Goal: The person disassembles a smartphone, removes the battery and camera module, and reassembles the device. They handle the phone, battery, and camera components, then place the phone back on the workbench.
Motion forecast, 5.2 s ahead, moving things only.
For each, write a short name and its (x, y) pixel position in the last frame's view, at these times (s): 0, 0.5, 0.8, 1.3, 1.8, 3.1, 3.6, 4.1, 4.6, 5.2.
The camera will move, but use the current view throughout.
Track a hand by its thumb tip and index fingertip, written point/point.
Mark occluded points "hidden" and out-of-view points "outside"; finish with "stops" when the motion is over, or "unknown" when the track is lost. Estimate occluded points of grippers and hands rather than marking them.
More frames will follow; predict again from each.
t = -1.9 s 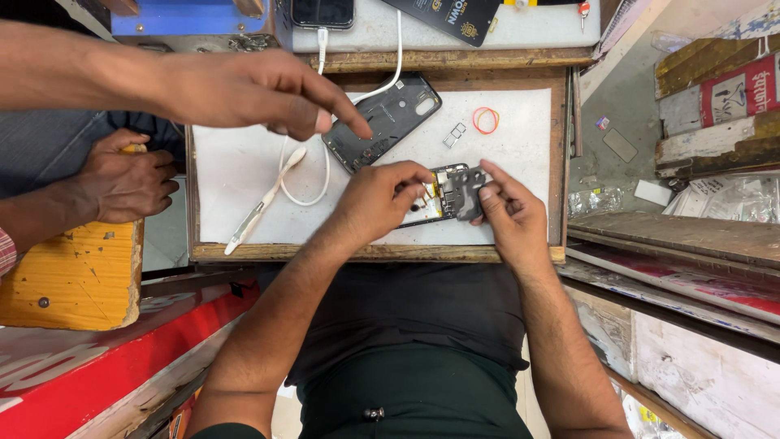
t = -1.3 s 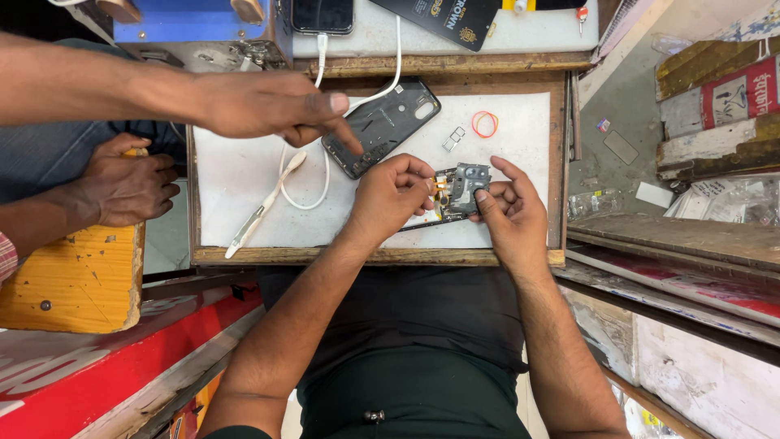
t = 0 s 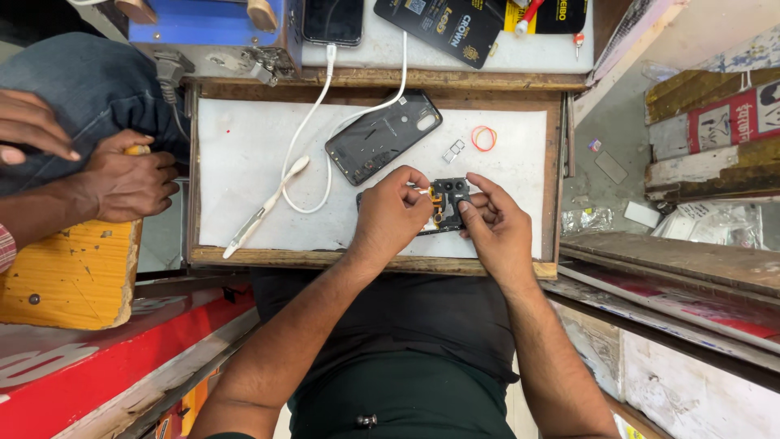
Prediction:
black camera cover plate: (451, 201) (450, 201) (452, 201) (453, 200) (460, 201) (455, 200) (439, 212) (458, 195) (456, 199) (454, 201)
left hand: (427, 201)/(425, 188) (428, 193)/(427, 185) (436, 194)/(430, 178) (439, 199)/(439, 178) (442, 201)/(441, 199) (436, 202)/(435, 184) (427, 199)/(435, 189) (439, 197)/(432, 183) (439, 185)/(434, 183) (430, 204)/(430, 190)
right hand: (462, 207)/(468, 176) (464, 208)/(472, 178) (464, 206)/(472, 175) (464, 207)/(474, 176) (463, 217)/(479, 180) (474, 204)/(476, 169) (450, 215)/(447, 178) (453, 212)/(464, 171) (458, 207)/(470, 174) (455, 236)/(461, 176)

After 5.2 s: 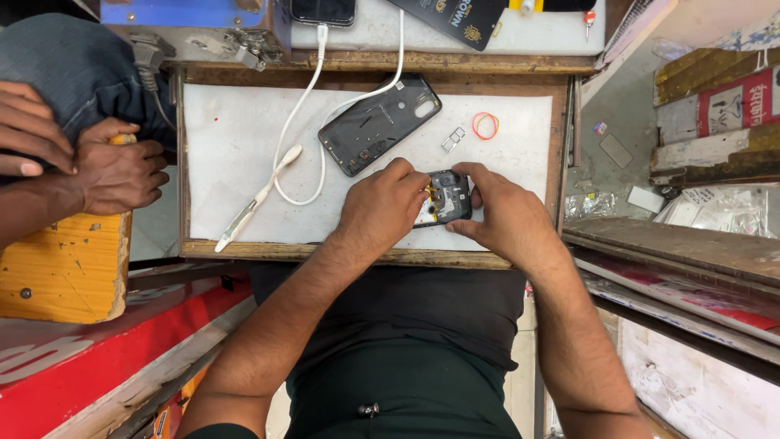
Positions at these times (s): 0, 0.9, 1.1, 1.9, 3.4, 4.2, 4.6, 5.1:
black camera cover plate: (451, 195) (450, 192) (450, 191) (445, 178) (448, 172) (450, 179) (451, 180) (457, 173)
left hand: (425, 199)/(426, 183) (429, 190)/(423, 176) (429, 191)/(422, 179) (431, 203)/(427, 177) (432, 177)/(426, 171) (425, 176)/(429, 170) (433, 173)/(425, 172) (434, 173)/(430, 171)
right hand: (452, 232)/(458, 170) (447, 228)/(455, 167) (446, 226)/(456, 166) (472, 186)/(468, 158) (458, 191)/(456, 176) (467, 180)/(463, 172) (480, 182)/(467, 171) (470, 185)/(474, 168)

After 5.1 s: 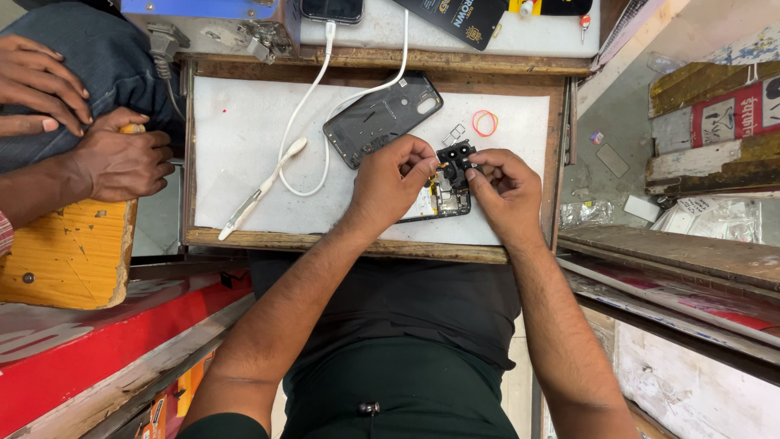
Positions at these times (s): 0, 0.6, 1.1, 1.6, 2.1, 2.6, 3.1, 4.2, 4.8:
black camera cover plate: (457, 163) (458, 165) (451, 174) (450, 173) (457, 172) (462, 172) (459, 178) (467, 173) (482, 165)
fingerprint sensor with orange flex cable: (436, 179) (445, 180) (439, 187) (441, 187) (443, 187) (447, 189) (440, 185) (411, 184) (422, 184)
left hand: (435, 161)/(431, 160) (436, 169)/(430, 168) (438, 177)/(426, 179) (435, 176)/(433, 164) (438, 174)/(437, 158) (443, 180)/(444, 167) (431, 180)/(437, 176) (407, 173)/(418, 152) (418, 197)/(412, 177)
right hand: (469, 176)/(474, 158) (464, 184)/(479, 148) (462, 192)/(470, 146) (456, 189)/(461, 145) (459, 183)/(465, 155) (464, 179)/(470, 150) (462, 180)/(466, 152) (472, 168)/(482, 135) (487, 157)/(493, 133)

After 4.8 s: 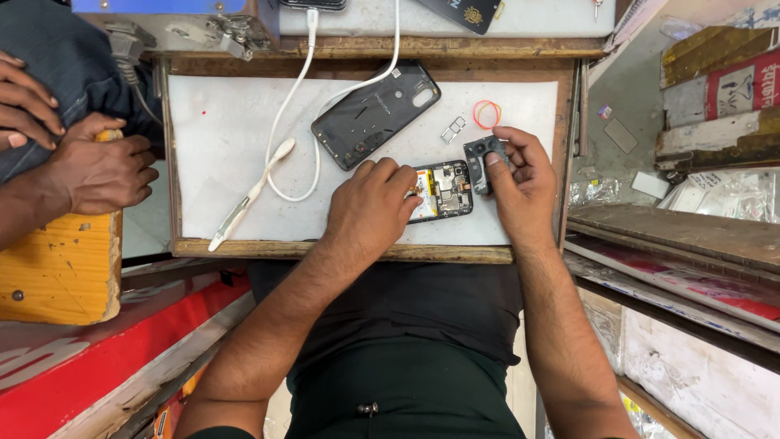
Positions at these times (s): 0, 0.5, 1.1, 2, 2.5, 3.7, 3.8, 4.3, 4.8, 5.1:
black camera cover plate: (485, 163) (496, 149) stops
fingerprint sensor with orange flex cable: (421, 192) (429, 191) (437, 188) (438, 187) (442, 189) (437, 187) (436, 187) (439, 193) (433, 188) (436, 187)
left hand: (417, 204)/(411, 183) (425, 191)/(427, 173) (434, 186)/(430, 168) (418, 188)/(434, 167) (418, 192)/(434, 168) (402, 188)/(434, 167) (406, 189)/(434, 170) (419, 191)/(432, 176) (430, 174)/(433, 166) (444, 169)/(433, 163)
right hand: (491, 158)/(497, 132) (490, 163)/(494, 140) (468, 190)/(469, 168) (451, 204)/(446, 185) (453, 208)/(447, 187) (511, 181)/(505, 169) stops

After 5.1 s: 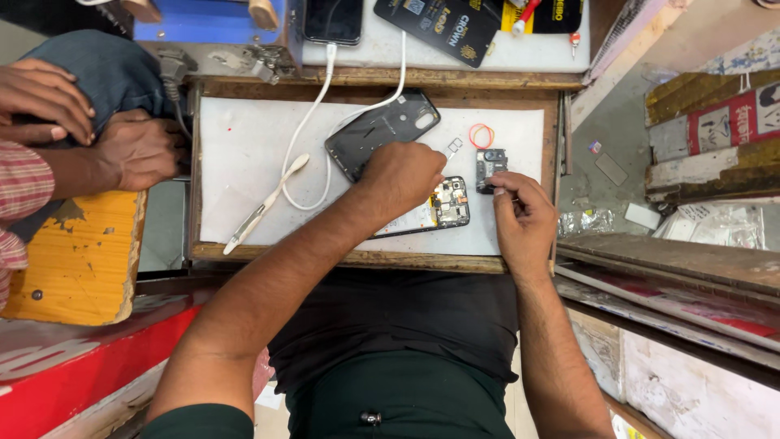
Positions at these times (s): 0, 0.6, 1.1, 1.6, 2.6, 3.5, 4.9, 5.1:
opened smartphone body: (418, 213) (418, 213) (418, 213) (418, 213) (418, 213) (432, 204) (414, 220) (416, 219)
black camera cover plate: (491, 169) (492, 170) (490, 190) (454, 200) stops
left hand: (442, 180)/(433, 175) (422, 195)/(437, 183) (423, 200)/(427, 196) (424, 196)/(425, 193) (425, 190)/(432, 174) (445, 224)/(440, 174) (436, 186)/(436, 180) (441, 182)/(439, 177)
right hand: (499, 189)/(495, 178) (491, 181)/(507, 149) (502, 186)/(502, 163) (461, 186)/(464, 168) (453, 223)/(459, 188) (459, 215)/(460, 197) (444, 220)/(442, 194) (446, 213)/(445, 189)

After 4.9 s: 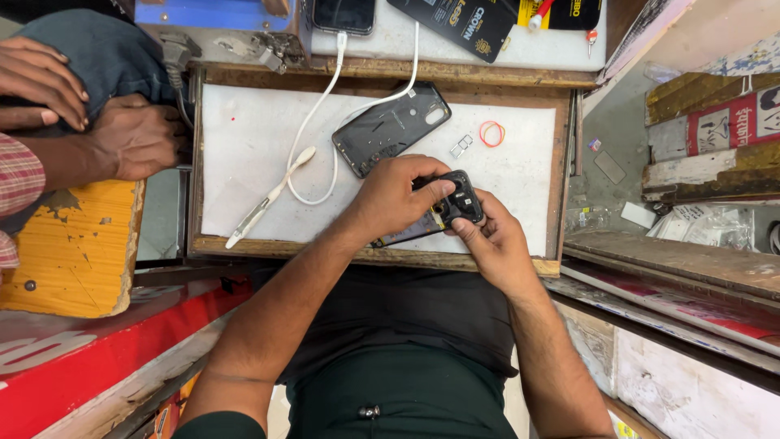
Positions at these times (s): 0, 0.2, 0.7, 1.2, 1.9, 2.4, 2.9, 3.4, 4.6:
opened smartphone body: (424, 219) (425, 218) (422, 216) (419, 214) (417, 207) (425, 199) stops
white toothbrush: (272, 196) (272, 196) (272, 196) (272, 196) (272, 196) (272, 196) (267, 169) (249, 168) (217, 156)
black Crown screen protector package: (456, 22) (456, 22) (456, 22) (456, 22) (456, 22) (456, 22) (456, 22) (456, 22) (443, 42)
left hand: (451, 187)/(450, 180) (455, 183)/(453, 178) (453, 180)/(452, 179) (447, 177)/(448, 175) (379, 229)/(369, 202) (339, 180)/(329, 159) (262, 180)/(257, 169) (242, 174)/(246, 155) (389, 123)/(354, 63)
right hand: (456, 221)/(454, 194) (457, 214)/(456, 189) (463, 201)/(453, 190) (462, 204)/(469, 172) (461, 214)/(457, 189) (462, 213)/(463, 192) (461, 213)/(463, 194) (526, 111)/(532, 85) (460, 123)/(489, 60)

